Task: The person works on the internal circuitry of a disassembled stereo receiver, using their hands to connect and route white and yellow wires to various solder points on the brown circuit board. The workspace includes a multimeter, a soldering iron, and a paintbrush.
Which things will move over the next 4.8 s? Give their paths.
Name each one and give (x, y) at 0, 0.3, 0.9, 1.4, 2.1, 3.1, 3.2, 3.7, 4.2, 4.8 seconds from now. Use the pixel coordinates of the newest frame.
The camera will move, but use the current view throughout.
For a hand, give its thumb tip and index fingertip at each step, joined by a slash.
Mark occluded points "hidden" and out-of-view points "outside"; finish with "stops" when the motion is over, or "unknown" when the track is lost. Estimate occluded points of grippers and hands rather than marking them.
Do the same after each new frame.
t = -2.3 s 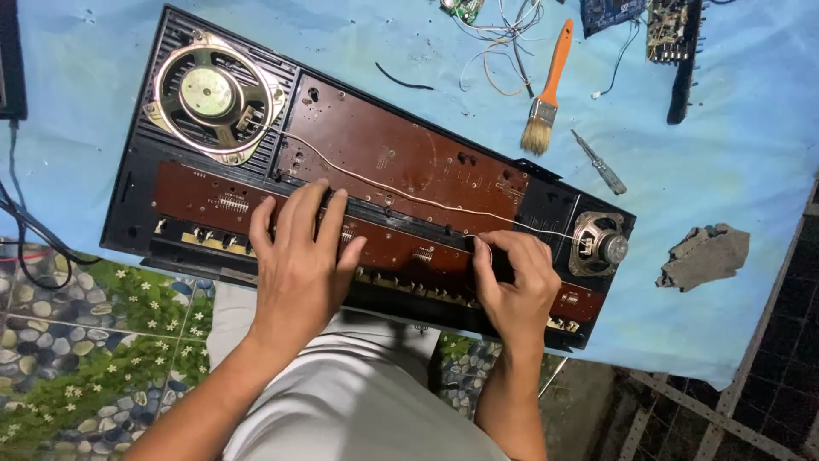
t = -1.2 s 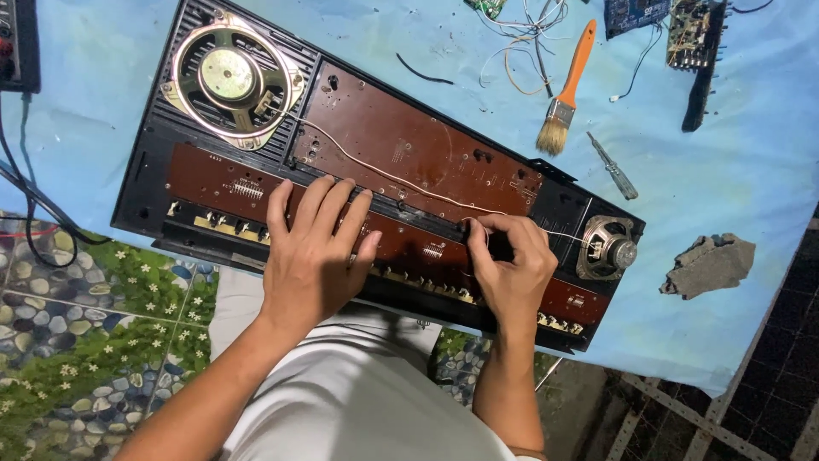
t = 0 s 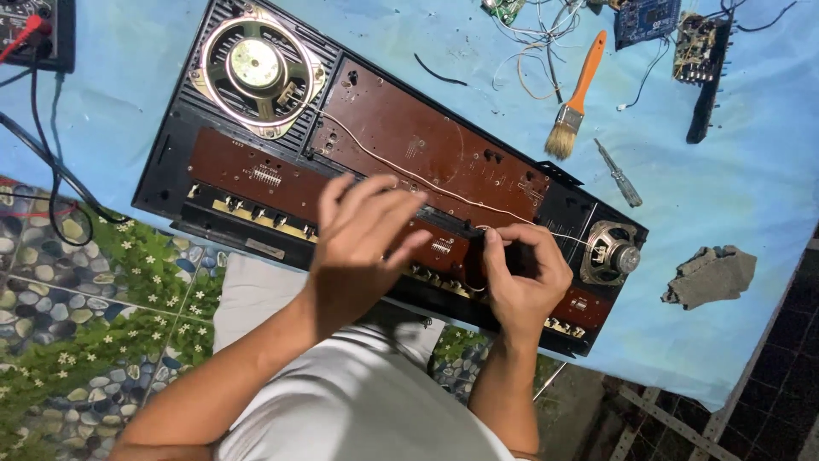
short white wire: (488, 236) (488, 253) (486, 249) (433, 229) (464, 247) (484, 303) (486, 308) (555, 307) (485, 304) (518, 248)
left hand: (427, 231)/(424, 194) (474, 259)/(478, 237) (465, 241)/(476, 237) (413, 219)/(423, 211) (444, 237)/(461, 240) (457, 311)/(460, 305) (457, 320)/(462, 312) (443, 307)/(453, 307) (455, 314)/(455, 309) (448, 269)/(459, 261)
right hand: (490, 229)/(496, 235) (487, 246)/(495, 252) (488, 251)/(491, 250) (487, 256)/(488, 247) (433, 273)/(435, 268) (497, 310)/(499, 301) (501, 310)/(501, 297) (569, 301)/(571, 293) (495, 305)/(495, 295) (536, 237)/(536, 234)

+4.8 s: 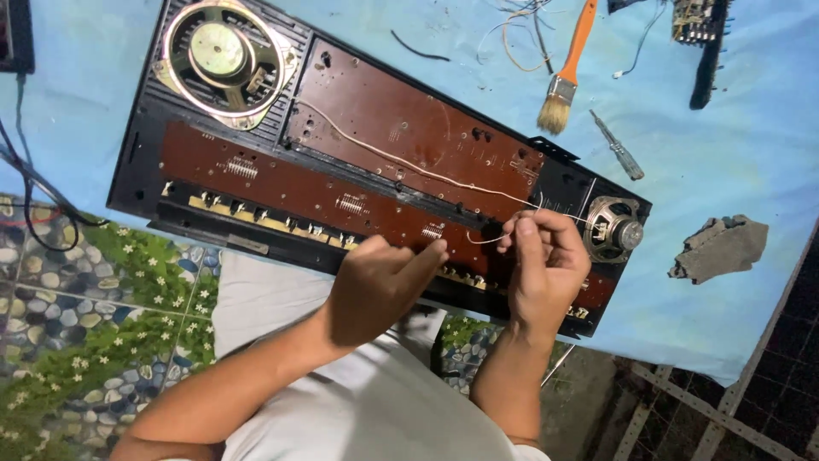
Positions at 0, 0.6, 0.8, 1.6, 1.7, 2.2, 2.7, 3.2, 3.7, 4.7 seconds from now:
short white wire: (509, 232) (508, 233) (509, 229) (512, 228) (512, 224) (509, 212) (502, 207) (493, 203) (481, 193) (484, 192)
left hand: (436, 258)/(447, 248) (438, 253)/(453, 235) (441, 255)/(458, 236) (438, 250)/(460, 229) (438, 254)/(463, 236) (450, 255)/(473, 239) (449, 252)/(473, 230) stops
right hand: (528, 220)/(528, 217) (525, 218)/(524, 214) (526, 214)/(527, 210) (530, 212)/(530, 208) (527, 209)/(530, 204) (526, 197)/(530, 194) (511, 187)/(512, 187) (497, 185)/(500, 184) (482, 183)/(482, 183) (485, 185)/(483, 186)

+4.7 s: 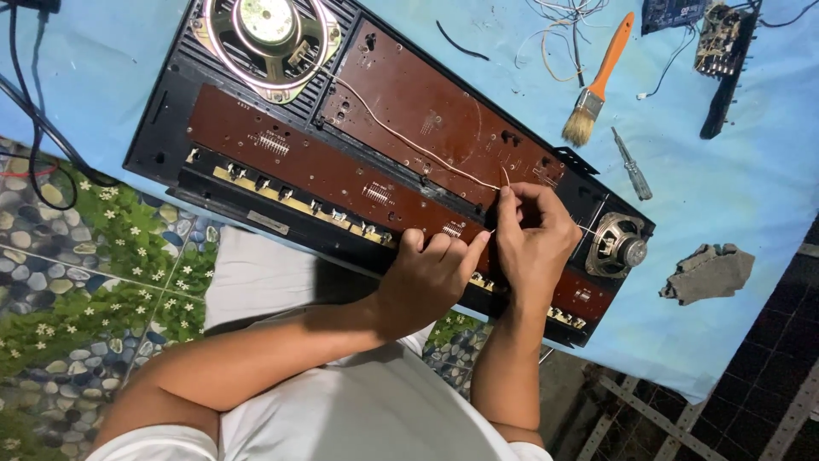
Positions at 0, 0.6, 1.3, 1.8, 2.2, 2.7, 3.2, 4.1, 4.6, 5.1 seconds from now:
right hand: (509, 191)/(508, 192) (511, 189)/(508, 192) (511, 190)/(508, 194) (510, 187)/(508, 190) (506, 188)/(504, 188) (506, 182)/(503, 177) (510, 173)/(508, 165) (511, 177)/(504, 170) (513, 174)/(512, 172) (513, 170)/(512, 174)

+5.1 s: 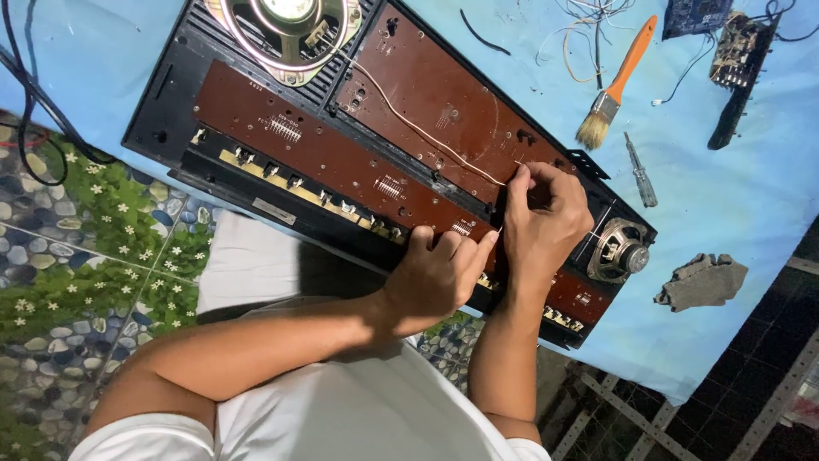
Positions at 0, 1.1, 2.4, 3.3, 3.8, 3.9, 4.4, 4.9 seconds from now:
left hand: (467, 255)/(500, 231) (467, 254)/(500, 230) (463, 250)/(489, 231) (411, 288)/(443, 282) (369, 227)/(378, 211) (355, 197)/(366, 182) (352, 171)/(358, 165) (339, 186)/(343, 177)
right hand: (527, 167)/(525, 171) (522, 167)/(521, 170) (519, 162)/(515, 162) (558, 202)/(557, 191) (608, 239)/(611, 232) (617, 216)/(620, 209) (529, 10)/outside outside

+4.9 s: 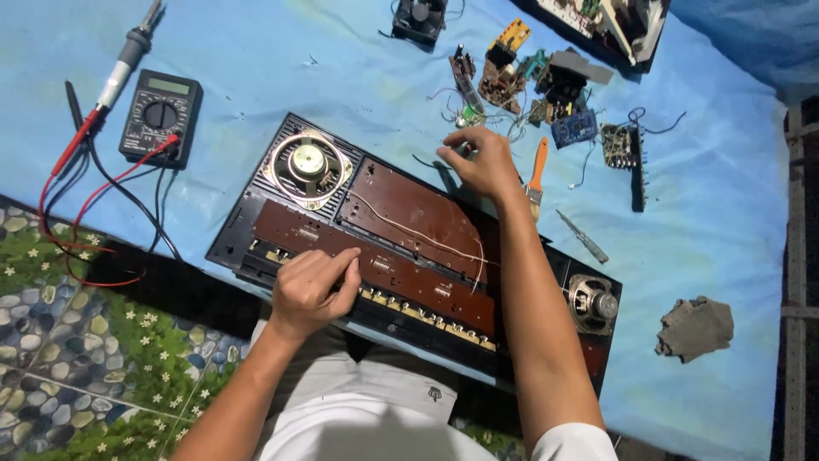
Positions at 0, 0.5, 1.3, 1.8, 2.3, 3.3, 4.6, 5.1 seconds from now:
short black wire: (430, 164) (438, 165) (557, 196) (535, 252) (513, 264) (438, 146) stops
short white wire: hidden hidden hidden hidden hidden hidden (536, 155) (555, 221)
left hand: (352, 257)/(354, 253) (356, 251)/(358, 247) (363, 261)/(369, 257) (450, 293)/(444, 246) (466, 294)/(470, 290) (372, 276)/(370, 275) (376, 279)/(375, 277) (421, 282)/(426, 266)
right hand: (444, 153)/(447, 144) (441, 168)/(441, 167) (565, 194)/(562, 185) (544, 252)/(541, 243) (523, 263)/(520, 255) (469, 149)/(471, 129) (543, 163)/(542, 162) (572, 223)/(570, 216)

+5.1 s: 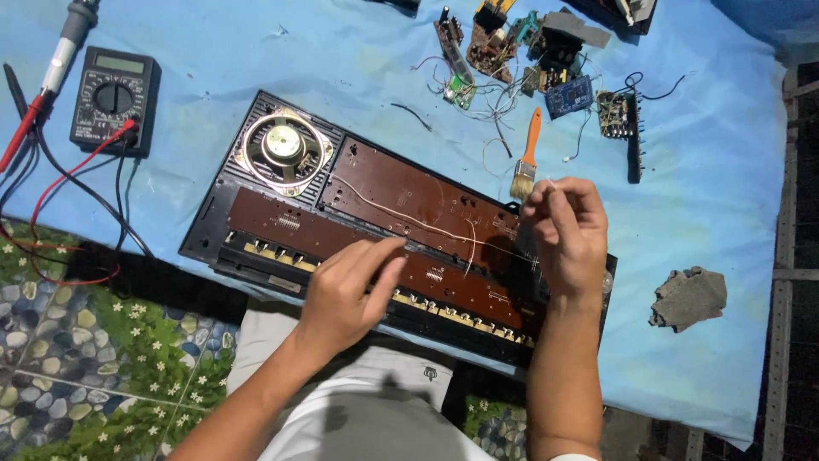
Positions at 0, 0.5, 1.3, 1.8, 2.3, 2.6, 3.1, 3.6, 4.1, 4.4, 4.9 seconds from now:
short white wire: (540, 190) (441, 277) (514, 325) (553, 318) (553, 312) (548, 309) (534, 302) (535, 303) (536, 305) stops
left hand: (399, 259)/(404, 243) (443, 268)/(455, 278) (468, 351)/(460, 354) (444, 349)/(445, 348) (460, 323)/(473, 309) (466, 328)/(478, 320) (466, 322)/(486, 308) (475, 323)/(497, 304) (478, 323)/(502, 301) (485, 324)/(514, 303) (492, 318)/(497, 308)
right hand: (558, 191)/(555, 184) (444, 317)/(443, 312) (522, 325)/(514, 322) (563, 321)/(559, 316) (569, 310)/(559, 309) (564, 302)/(554, 301) (548, 289)/(540, 288) (554, 288)/(545, 289) (553, 290)/(545, 290) (550, 297)/(541, 297) (543, 311)/(539, 308)

